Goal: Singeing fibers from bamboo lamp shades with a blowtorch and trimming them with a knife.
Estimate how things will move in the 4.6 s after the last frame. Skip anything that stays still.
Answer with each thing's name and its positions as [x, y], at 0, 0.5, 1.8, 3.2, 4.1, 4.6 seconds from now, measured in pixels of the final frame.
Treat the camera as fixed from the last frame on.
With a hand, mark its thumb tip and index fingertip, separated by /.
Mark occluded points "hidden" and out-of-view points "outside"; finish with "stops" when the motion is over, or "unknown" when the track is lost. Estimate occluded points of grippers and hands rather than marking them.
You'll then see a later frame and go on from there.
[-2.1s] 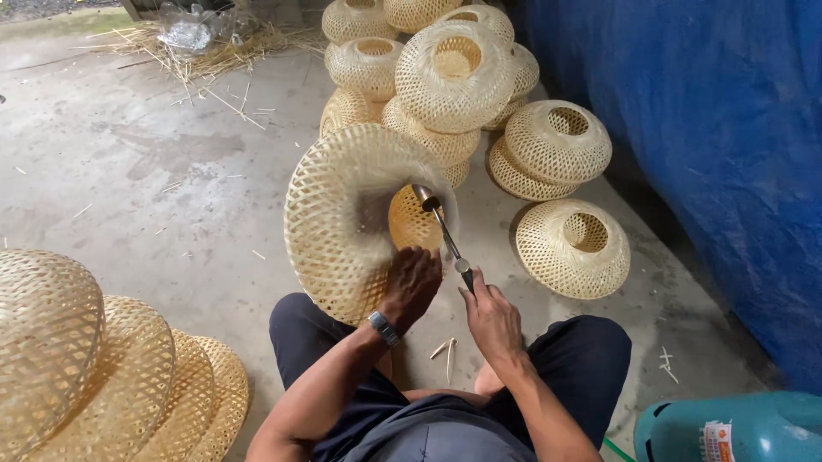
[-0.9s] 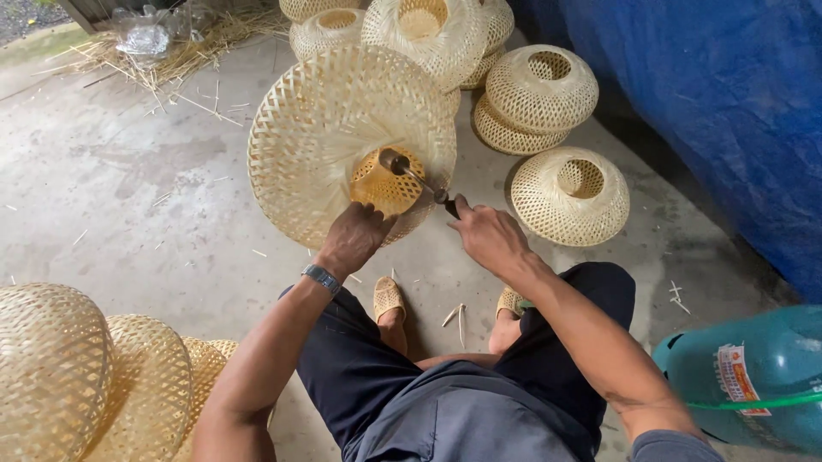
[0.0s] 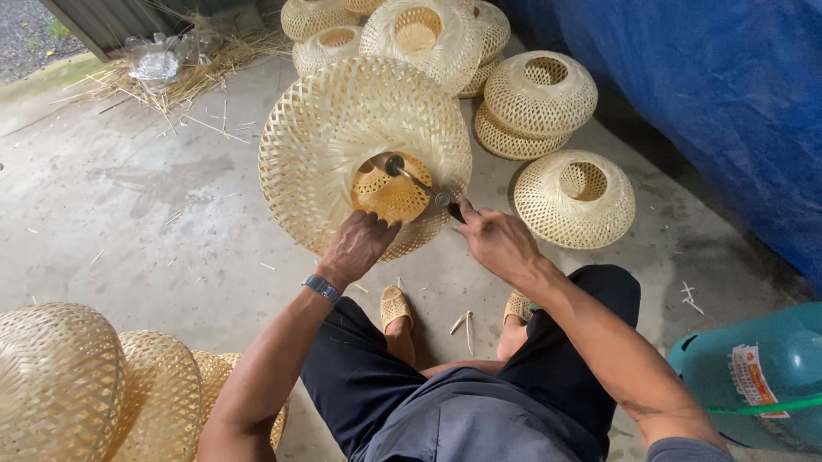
woven bamboo lamp shade: [365, 157] [373, 152] [438, 158] [440, 198] [396, 215] [379, 219]
gas blowtorch with green hose: [432, 191] [443, 192] [457, 211] [459, 220] [447, 210] [454, 205]
left hand: [381, 242]/[394, 220] [379, 245]/[387, 228] [400, 253]/[402, 246] [426, 269]/[418, 254] [431, 258]/[435, 238] [426, 251]/[427, 247]
right hand: [460, 229]/[463, 196] [476, 219]/[478, 201] [479, 235]/[470, 227] [480, 248]/[488, 239] [473, 243]/[479, 219] [476, 238]/[484, 213]

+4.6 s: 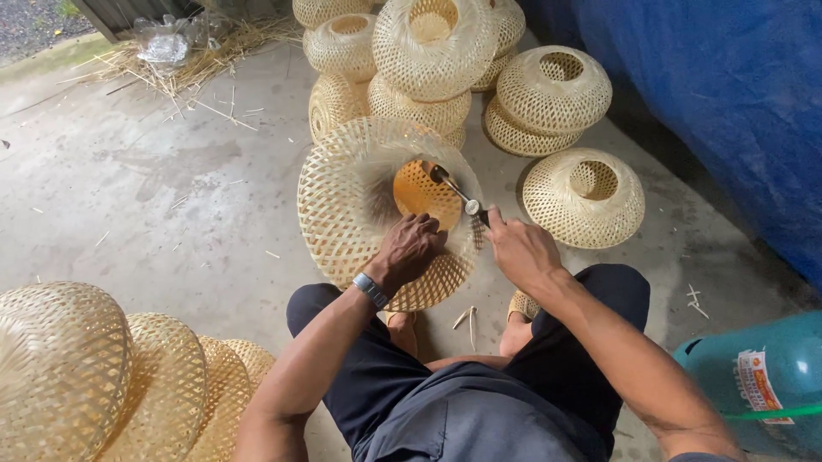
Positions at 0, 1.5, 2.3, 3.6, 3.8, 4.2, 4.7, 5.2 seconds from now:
woven bamboo lamp shade: [390, 212] [362, 186] [377, 170] [446, 184] [441, 190] [422, 201] [395, 207] [382, 174]
gas blowtorch with green hose: [466, 200] [436, 208] [437, 204] [469, 232] [474, 217] [471, 204] [476, 203] [459, 184]
left hand: [436, 246]/[436, 241] [427, 254]/[421, 257] [416, 246]/[417, 241] [428, 281]/[447, 266] [430, 283]/[450, 266] [443, 263]/[455, 243] [450, 247]/[454, 237] [436, 251]/[432, 251]
right hand: [487, 235]/[496, 209] [473, 234]/[462, 205] [469, 236]/[469, 211] [492, 244]/[475, 234] [496, 237]/[482, 227] [483, 239]/[490, 212] [493, 239]/[500, 210] [482, 206]/[488, 210]

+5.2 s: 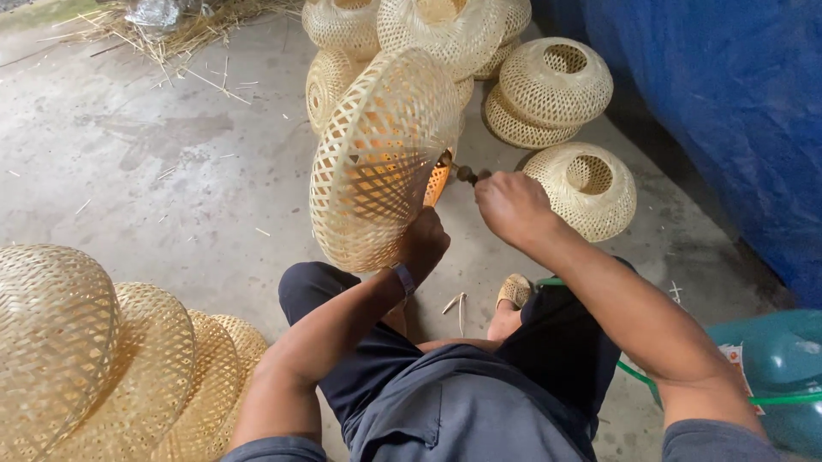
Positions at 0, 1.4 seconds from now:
woven bamboo lamp shade: [385, 159] [430, 148]
gas blowtorch with green hose: [464, 173] [454, 197]
left hand: [435, 240]/[430, 240] [426, 252]/[448, 234]
right hand: [485, 197]/[491, 201] [476, 212]/[475, 216]

